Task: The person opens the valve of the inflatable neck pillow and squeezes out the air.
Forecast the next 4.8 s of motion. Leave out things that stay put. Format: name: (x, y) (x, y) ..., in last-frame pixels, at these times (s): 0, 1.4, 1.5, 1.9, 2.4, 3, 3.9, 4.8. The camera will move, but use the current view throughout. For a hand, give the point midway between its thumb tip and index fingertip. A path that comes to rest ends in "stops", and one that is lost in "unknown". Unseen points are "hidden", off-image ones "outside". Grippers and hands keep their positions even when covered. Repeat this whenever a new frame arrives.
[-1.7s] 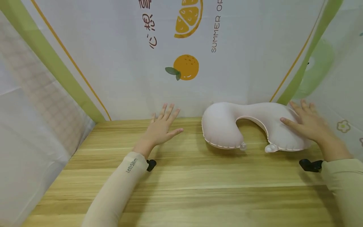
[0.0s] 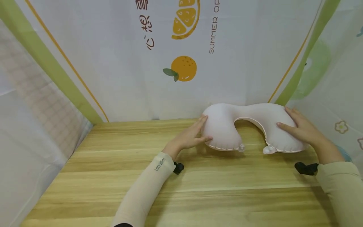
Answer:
pale pink inflatable neck pillow: (248, 112) (242, 113) (240, 113) (237, 114) (232, 117) (224, 120) (213, 124) (206, 131)
right hand: (280, 114) (272, 121) (271, 122) (269, 124) unknown

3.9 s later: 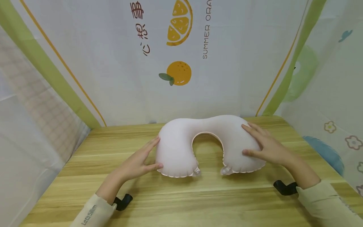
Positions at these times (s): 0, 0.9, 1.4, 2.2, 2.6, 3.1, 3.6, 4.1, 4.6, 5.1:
pale pink inflatable neck pillow: (207, 125) (200, 131) (197, 134) stops
left hand: (158, 152) (147, 163) (143, 162) (139, 139) (146, 130) (150, 124) (153, 126) stops
right hand: (241, 139) (234, 148) (233, 147) (217, 124) (201, 117) (179, 119) (168, 123) unknown

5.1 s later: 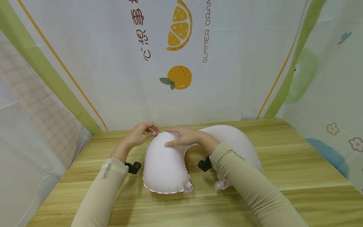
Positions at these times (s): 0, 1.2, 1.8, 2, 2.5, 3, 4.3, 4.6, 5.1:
left hand: (155, 133) (154, 136) (154, 137) (154, 135) (154, 135) (151, 140) (152, 147) (153, 148) (155, 150)

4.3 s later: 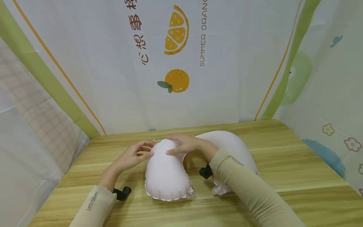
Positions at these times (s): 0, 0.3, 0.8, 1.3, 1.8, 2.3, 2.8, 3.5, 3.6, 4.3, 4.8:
left hand: (151, 150) (152, 151) (154, 153) (157, 157) (157, 158) (156, 159) (157, 160) stops

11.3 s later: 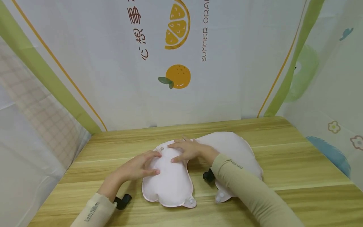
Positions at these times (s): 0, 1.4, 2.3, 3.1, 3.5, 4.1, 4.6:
left hand: (158, 164) (159, 168) (160, 170) stops

